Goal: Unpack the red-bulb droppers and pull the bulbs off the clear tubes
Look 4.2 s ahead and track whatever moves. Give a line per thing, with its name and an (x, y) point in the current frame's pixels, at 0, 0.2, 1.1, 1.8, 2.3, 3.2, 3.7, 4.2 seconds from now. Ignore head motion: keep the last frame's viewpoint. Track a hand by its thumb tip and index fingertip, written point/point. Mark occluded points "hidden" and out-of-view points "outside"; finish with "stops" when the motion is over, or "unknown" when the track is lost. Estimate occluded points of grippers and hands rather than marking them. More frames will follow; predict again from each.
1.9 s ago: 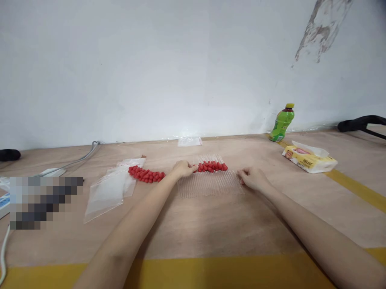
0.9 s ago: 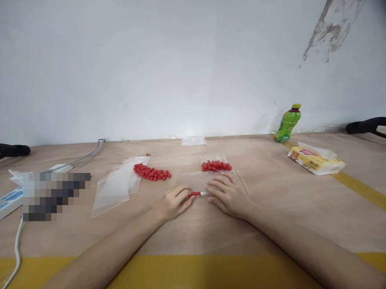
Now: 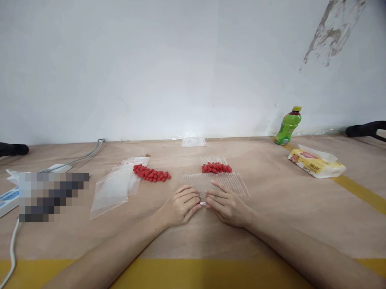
red dropper bulb: (198, 204) (198, 206) (130, 159) (135, 164) hidden hidden hidden hidden
clear dropper tube: (204, 204) (204, 205) (232, 181) (228, 184) hidden hidden hidden hidden
red dropper bulb: hidden hidden hidden hidden (203, 169) (206, 167) (203, 164) (196, 196)
clear dropper tube: hidden hidden hidden hidden hidden hidden (209, 154) (206, 196)
left hand: (199, 206)/(202, 204) (198, 206)/(201, 205) (138, 159)/(137, 154) (139, 158)/(138, 159) (153, 155)/(152, 154) (215, 164)/(206, 170) (201, 167)/(198, 170) (193, 198)/(191, 196)
right hand: (209, 205)/(205, 205) (211, 206)/(206, 204) (232, 179)/(227, 177) (224, 182)/(224, 178) (242, 173)/(242, 171) (239, 176)/(238, 176) (239, 168)/(240, 162) (211, 197)/(206, 191)

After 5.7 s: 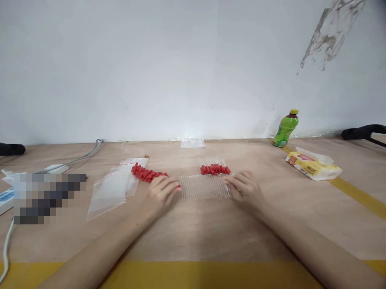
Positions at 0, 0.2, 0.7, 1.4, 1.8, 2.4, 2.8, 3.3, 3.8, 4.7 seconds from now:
red dropper bulb: (179, 189) (137, 155) (133, 165) (134, 165) hidden hidden hidden hidden hidden hidden
clear dropper tube: (229, 185) (234, 178) (230, 183) (229, 184) hidden hidden hidden hidden hidden hidden
red dropper bulb: hidden hidden hidden hidden (203, 170) (204, 170) (195, 169) (191, 196) (183, 191) (169, 182)
clear dropper tube: hidden hidden hidden hidden hidden hidden (197, 157) (203, 197) (201, 199) (231, 182)
left hand: (179, 187)/(181, 185) (138, 159)/(140, 156) (142, 164)/(141, 164) (142, 162)/(139, 163) (158, 154)/(157, 155) (207, 166)/(201, 171) (194, 170)/(191, 174) (188, 200)/(187, 198) (198, 202)/(203, 198) (168, 181)/(171, 179)
right hand: (227, 184)/(222, 182) (235, 177)/(232, 173) (232, 182)/(228, 179) (227, 179)/(229, 180) (231, 174)/(232, 178) (238, 171)/(238, 176) (235, 172)/(234, 173) (206, 199)/(203, 191) (206, 201)/(201, 199) (228, 183)/(222, 180)

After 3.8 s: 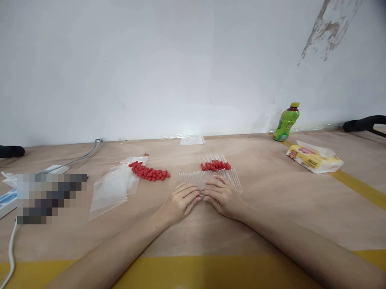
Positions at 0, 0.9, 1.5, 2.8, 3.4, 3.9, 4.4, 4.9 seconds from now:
red dropper bulb: (183, 188) (169, 180) (137, 163) hidden hidden hidden hidden hidden
clear dropper tube: (202, 195) (231, 178) (225, 180) hidden hidden hidden hidden hidden
red dropper bulb: hidden hidden (203, 166) (199, 161) (201, 193) (202, 196) (200, 201) (196, 199)
clear dropper tube: hidden hidden hidden (205, 156) (210, 193) (205, 196) (205, 200) (209, 194)
left hand: (199, 199)/(203, 195) (168, 178)/(171, 177) (140, 159)/(136, 162) (200, 162)/(202, 161) (194, 197)/(199, 192) (202, 199)/(206, 194) (199, 202)/(203, 200) (195, 202)/(198, 199)
right hand: (206, 197)/(202, 196) (228, 179)/(223, 176) (225, 178)/(221, 177) (235, 170)/(233, 172) (211, 195)/(207, 192) (209, 197)/(209, 198) (213, 199)/(207, 200) (222, 194)/(213, 191)

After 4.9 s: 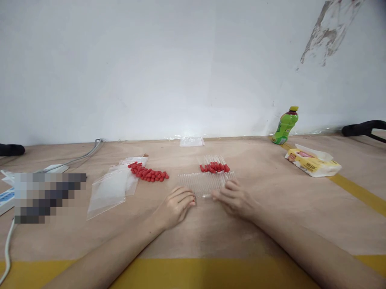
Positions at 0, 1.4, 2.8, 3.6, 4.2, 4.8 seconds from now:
red dropper bulb: (194, 201) (138, 163) hidden hidden hidden hidden
clear dropper tube: (207, 196) (217, 186) hidden hidden hidden hidden
red dropper bulb: (202, 169) (202, 169) (189, 192) (197, 197) (195, 202) (167, 172)
clear dropper tube: hidden hidden (200, 191) (201, 197) (201, 201) (230, 171)
left hand: (194, 204)/(197, 201) (142, 156)/(140, 158) (187, 195)/(185, 195) (198, 202)/(200, 198) (196, 203)/(197, 203) (167, 176)/(171, 173)
right hand: (220, 196)/(212, 193) (210, 193)/(215, 184) (207, 198)/(203, 187) (204, 199)/(200, 197) (208, 203)/(203, 202) (233, 174)/(229, 171)

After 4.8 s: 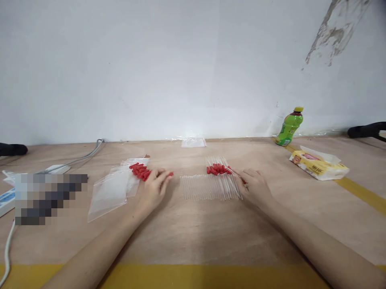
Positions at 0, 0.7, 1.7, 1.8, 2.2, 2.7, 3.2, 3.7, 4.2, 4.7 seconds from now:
red dropper bulb: (170, 174) (128, 164) hidden hidden hidden hidden hidden hidden hidden hidden
clear dropper tube: (234, 173) (232, 184) hidden hidden hidden hidden hidden hidden hidden hidden
red dropper bulb: hidden hidden (209, 170) (210, 169) (207, 168) (191, 192) (193, 200) (199, 205) (197, 209) (196, 211)
clear dropper tube: hidden hidden hidden hidden (210, 160) (209, 191) (204, 201) (203, 205) (203, 209) (205, 211)
left hand: (169, 178)/(173, 174) (136, 161)/(133, 162) (211, 175)/(205, 173) (218, 174)/(210, 172) (211, 167)/(207, 170) (185, 194)/(187, 191) (196, 206)/(200, 194) (199, 209)/(202, 206) (198, 212)/(200, 212) (197, 215)/(198, 217)
right hand: (237, 176)/(233, 172) (234, 183)/(231, 182) (235, 176)/(234, 177) (236, 175)/(234, 177) (235, 175)/(234, 177) (221, 189)/(217, 173) (209, 203)/(204, 200) (206, 205)/(207, 207) (208, 210)/(207, 210) (213, 212)/(208, 212)

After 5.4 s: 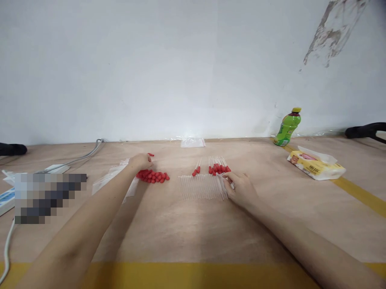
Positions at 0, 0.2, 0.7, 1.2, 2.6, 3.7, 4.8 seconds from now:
red dropper bulb: (195, 173) (195, 173) (193, 172) (188, 192) (192, 207) (153, 168) hidden
clear dropper tube: (199, 163) (199, 163) (197, 164) (203, 185) (200, 207) (215, 188) hidden
red dropper bulb: (198, 169) (198, 169) (198, 169) (198, 169) (198, 169) (198, 169) (188, 195)
clear dropper tube: hidden hidden hidden (201, 162) (201, 162) (201, 162) (205, 194)
left hand: (153, 164)/(151, 163) (159, 161)/(154, 162) (199, 173)/(193, 175) (186, 195)/(185, 193) (193, 210)/(196, 208) (162, 163)/(156, 167) (189, 197)/(186, 193)
right hand: (226, 179)/(222, 179) (221, 181)/(217, 181) (211, 192)/(214, 185) (212, 191)/(211, 173) (209, 208)/(204, 209) (210, 190)/(211, 186) (209, 198)/(206, 181)

